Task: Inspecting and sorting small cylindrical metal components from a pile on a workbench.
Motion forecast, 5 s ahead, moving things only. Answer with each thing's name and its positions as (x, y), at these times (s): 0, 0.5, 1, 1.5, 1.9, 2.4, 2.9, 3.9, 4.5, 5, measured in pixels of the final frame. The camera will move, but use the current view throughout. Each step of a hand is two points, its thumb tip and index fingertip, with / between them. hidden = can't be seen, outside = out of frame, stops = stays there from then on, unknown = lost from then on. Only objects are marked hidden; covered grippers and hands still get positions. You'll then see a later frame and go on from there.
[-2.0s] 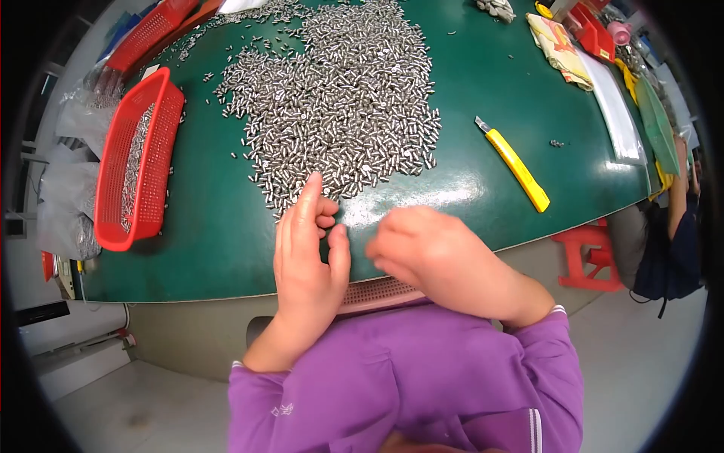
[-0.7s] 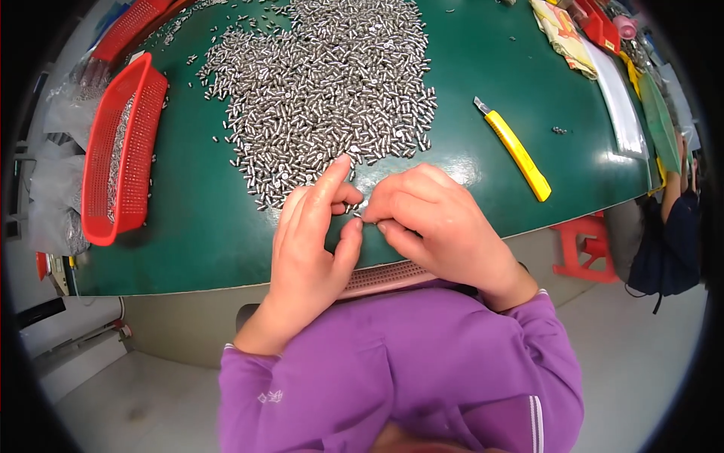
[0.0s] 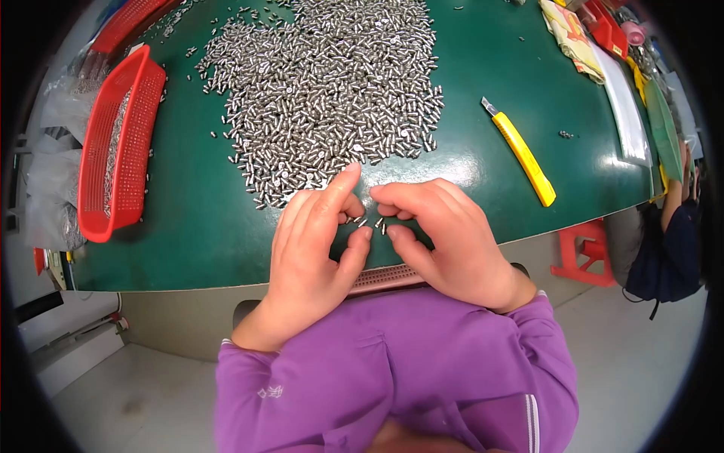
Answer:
left hand: (356, 231)/(358, 161) (358, 235)/(359, 165) (357, 239)/(350, 166) (352, 240)/(353, 165) (344, 240)/(349, 167) (338, 229)/(337, 164) (348, 239)/(342, 164) (354, 234)/(351, 167) (350, 234)/(353, 170) (349, 239)/(350, 171)
right hand: (395, 231)/(373, 197) (387, 235)/(366, 195) (390, 233)/(375, 183) (384, 233)/(369, 184) (383, 236)/(366, 187) (380, 237)/(362, 188) (376, 238)/(360, 185) (382, 226)/(363, 172) (377, 230)/(352, 176) (380, 231)/(357, 173)

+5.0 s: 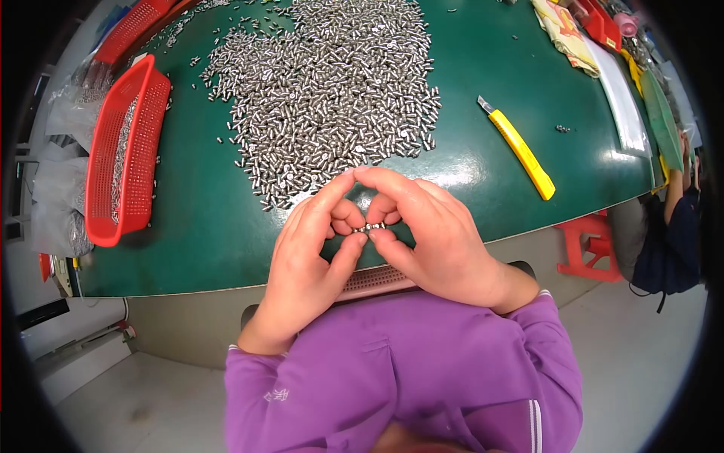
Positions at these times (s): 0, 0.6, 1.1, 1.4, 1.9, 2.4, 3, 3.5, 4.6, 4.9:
left hand: (354, 239)/(353, 172) (343, 234)/(343, 179) (346, 239)/(348, 168) (349, 238)/(347, 165) (324, 228)/(305, 152) (333, 224)/(323, 156) (351, 214)/(341, 146) (343, 220)/(329, 142) (346, 213)/(327, 145) (346, 214)/(334, 146)

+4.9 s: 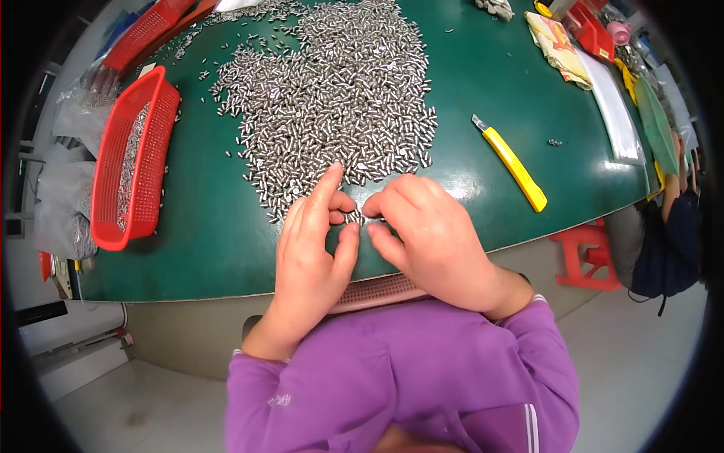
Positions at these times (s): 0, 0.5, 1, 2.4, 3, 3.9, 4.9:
right hand: (380, 225)/(382, 215) (376, 221)/(382, 212) (400, 233)/(398, 211) (381, 221)/(384, 209) (384, 220)/(386, 214) (377, 220)/(379, 211) unknown

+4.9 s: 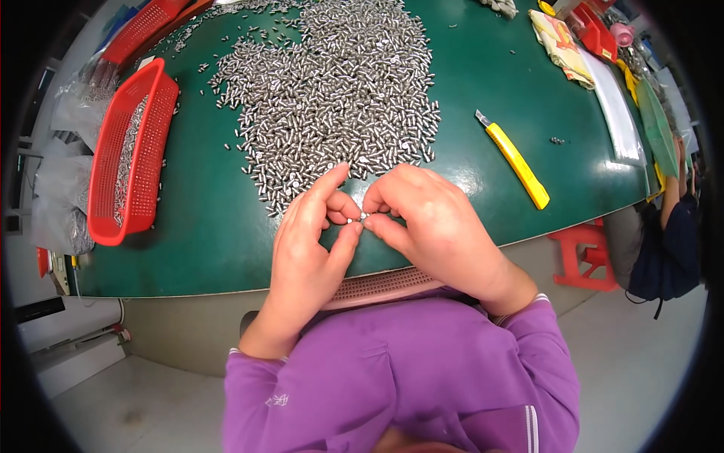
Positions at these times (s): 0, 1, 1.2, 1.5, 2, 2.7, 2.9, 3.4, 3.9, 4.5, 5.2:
left hand: (352, 225)/(345, 166) (350, 222)/(335, 160) (350, 220)/(335, 157) (350, 220)/(337, 159) (348, 222)/(332, 159) (346, 219)/(318, 151) (347, 219)/(316, 149) (323, 220)/(298, 151) (340, 209)/(329, 147) (353, 211)/(345, 148) (356, 214)/(357, 163)

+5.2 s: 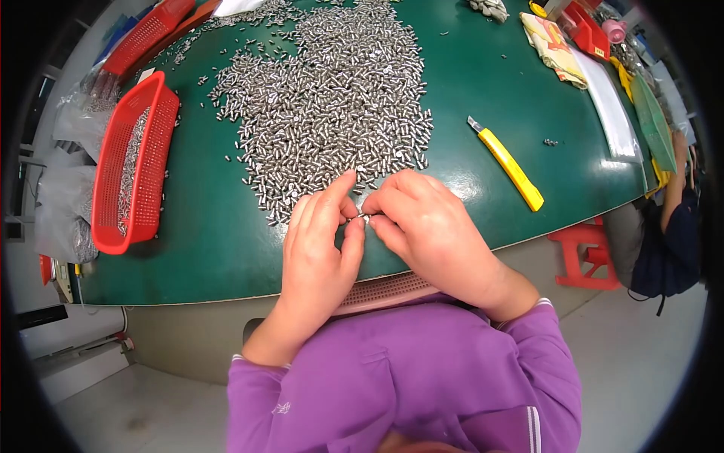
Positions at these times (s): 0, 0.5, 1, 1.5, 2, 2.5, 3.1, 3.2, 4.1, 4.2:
small bunch of metal pins: (362, 217) (362, 216) (363, 213) (363, 222) (376, 254) (389, 287) hidden hidden hidden hidden
left hand: (353, 222)/(353, 172) (356, 226)/(344, 164) (353, 221)/(337, 160) (352, 229)/(336, 166) (333, 231)/(308, 157) (329, 223)/(308, 156) (352, 220)/(339, 156) stops
right hand: (380, 223)/(379, 213) (385, 219)/(364, 186) (377, 218)/(359, 172) (376, 218)/(352, 175) (376, 227)/(355, 177) (395, 284)/(380, 267) (383, 213)/(381, 204) (383, 213)/(382, 207) (386, 197)/(381, 186) (383, 206)/(381, 197)

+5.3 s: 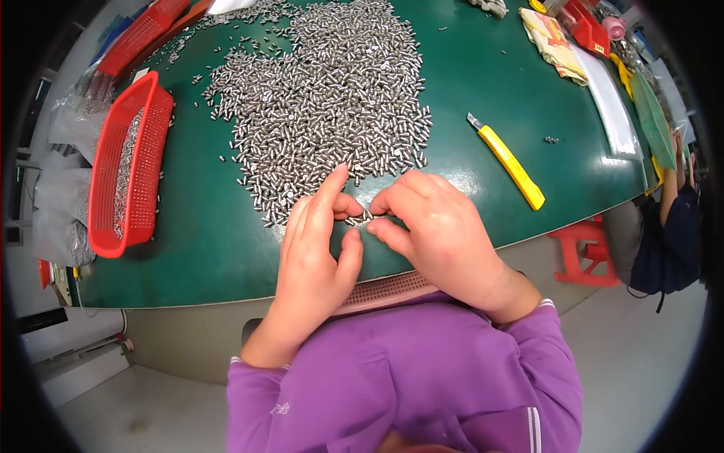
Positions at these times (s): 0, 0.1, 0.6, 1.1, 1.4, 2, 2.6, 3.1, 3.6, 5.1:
left hand: (347, 229)/(345, 166) (344, 231)/(343, 165) (342, 228)/(333, 161) (348, 228)/(330, 162) (349, 225)/(338, 168) (349, 229)/(339, 169) (341, 226)/(330, 164) (330, 230)/(311, 161) (327, 226)/(307, 158) (345, 229)/(342, 169)
right hand: (382, 223)/(390, 213) (381, 225)/(388, 213) (377, 229)/(381, 217) (376, 224)/(375, 212) (373, 223)/(374, 213) (375, 230)/(378, 214) (371, 228)/(373, 207) (366, 230)/(362, 205) (395, 277)/(383, 260) (380, 225)/(377, 216)

